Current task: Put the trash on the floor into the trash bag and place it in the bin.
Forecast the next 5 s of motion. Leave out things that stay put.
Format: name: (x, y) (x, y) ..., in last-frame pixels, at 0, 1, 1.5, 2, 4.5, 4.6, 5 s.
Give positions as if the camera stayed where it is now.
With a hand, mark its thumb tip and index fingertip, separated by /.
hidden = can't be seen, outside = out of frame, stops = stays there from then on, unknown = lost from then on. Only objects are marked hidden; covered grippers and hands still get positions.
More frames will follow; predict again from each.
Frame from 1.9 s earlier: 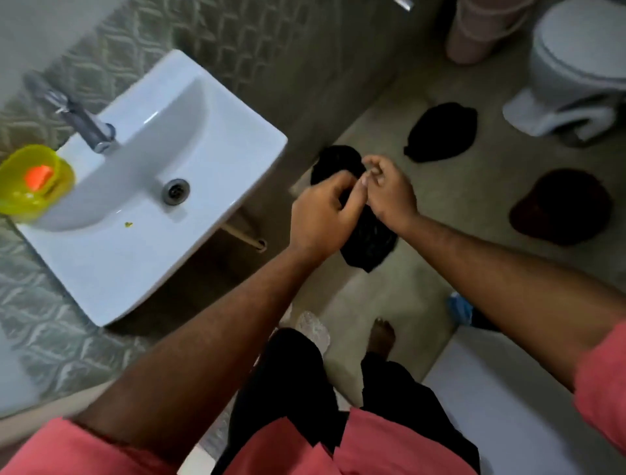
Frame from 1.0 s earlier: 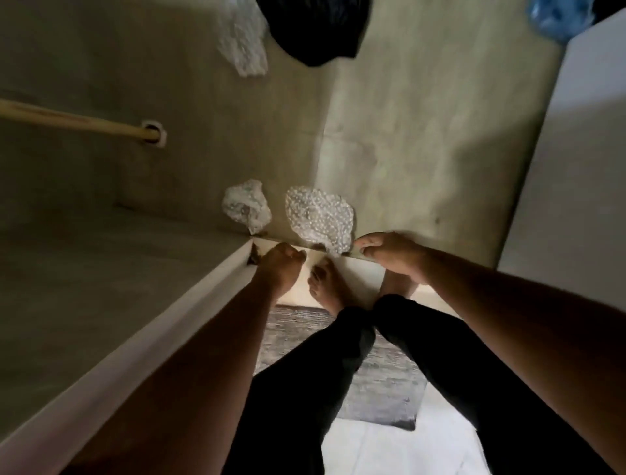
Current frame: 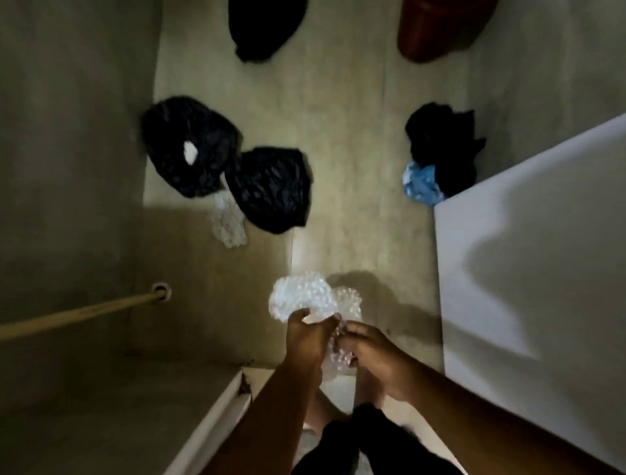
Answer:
red plastic bin: (440, 25) (440, 25) (440, 25) (440, 25) (264, 81) stops
large bubble wrap piece: (343, 318) (232, 105) (268, 146) (309, 61) (288, 120) stops
small bubble wrap piece: (299, 297) (246, 141) (270, 147) (308, 51) hidden hidden hidden
narrow bubble wrap piece: (228, 220) (228, 220) (230, 218) (311, 111) hidden hidden hidden
small black plastic bag: (271, 188) (271, 188) (271, 188) (304, 125) (320, 144) stops
left hand: (348, 317)/(329, 315) (228, 165)/(233, 161) (228, 192)/(221, 219) (294, 79)/(314, 76) unknown
right hand: (337, 346)/(327, 342) (262, 161)/(269, 153) (281, 156)/(292, 155) (297, 89)/(309, 97) (254, 32)/(257, 31) (246, 23)/(258, 31) (226, 89)/(207, 94)

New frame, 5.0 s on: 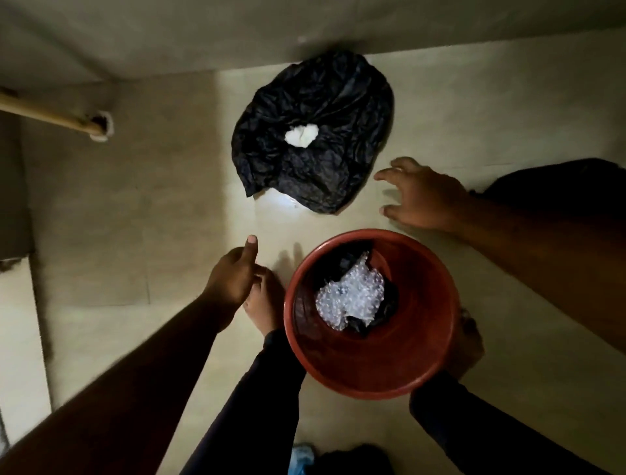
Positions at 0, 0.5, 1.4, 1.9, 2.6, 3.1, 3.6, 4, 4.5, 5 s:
red plastic bin: (372, 313) (372, 313) (372, 313) (372, 313) (409, 313) outside hidden hidden hidden hidden
large crumpled black plastic bag: (313, 132) (326, 126) (456, 191) (394, 218) (326, 249) (537, 184) outside hidden hidden hidden
oval black plastic bag: (562, 188) (571, 203) (583, 222) (543, 251) (428, 332) outside hidden hidden hidden hidden
crumpled white tissue: (301, 135) (315, 151) hidden hidden hidden hidden hidden hidden hidden hidden
left hand: (251, 233)/(265, 256) (265, 214)/(276, 223) (424, 219)/(435, 217) unknown
right hand: (378, 214)/(374, 174) (337, 190)/(319, 161) (501, 237)/(531, 207) unknown

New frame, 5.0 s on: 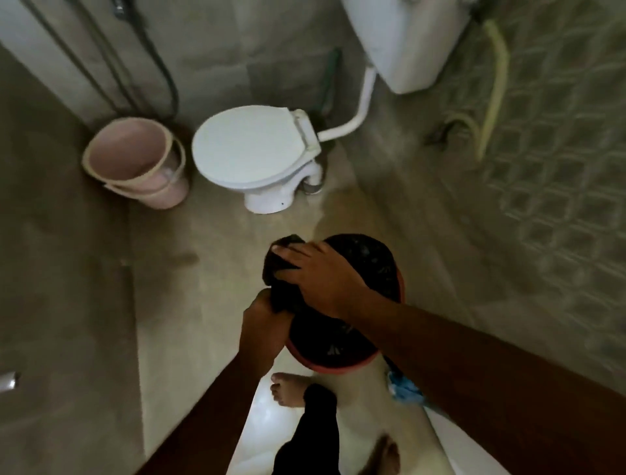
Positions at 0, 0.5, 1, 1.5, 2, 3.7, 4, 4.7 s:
red plastic bin: (344, 306) (425, 354) (360, 338) (342, 329) (330, 324) (389, 361) (394, 358) (410, 342)
large crumpled black plastic bag: (286, 269) (400, 345) hidden hidden hidden hidden hidden hidden
crumpled black plastic bag: (400, 341) (400, 341) (400, 341) (400, 341) (404, 342) (394, 364) (397, 361) (415, 338)
blue plastic wrapper: (404, 388) (404, 388) (404, 388) (404, 388) (391, 385) hidden hidden (406, 349)
left hand: (294, 303)/(288, 303) (369, 377)/(367, 375) (335, 362)/(340, 360) (332, 389)/(332, 380) (375, 399)/(378, 395) (351, 352)/(357, 346) (363, 349)/(367, 341) (386, 362)/(378, 330)
right hand: (300, 286)/(274, 272) (384, 379)/(385, 368) (362, 387)/(360, 379) (381, 396)/(385, 373) (394, 386)/(405, 359) (366, 348)/(363, 346) (368, 351)/(369, 343) (406, 396)/(406, 385)

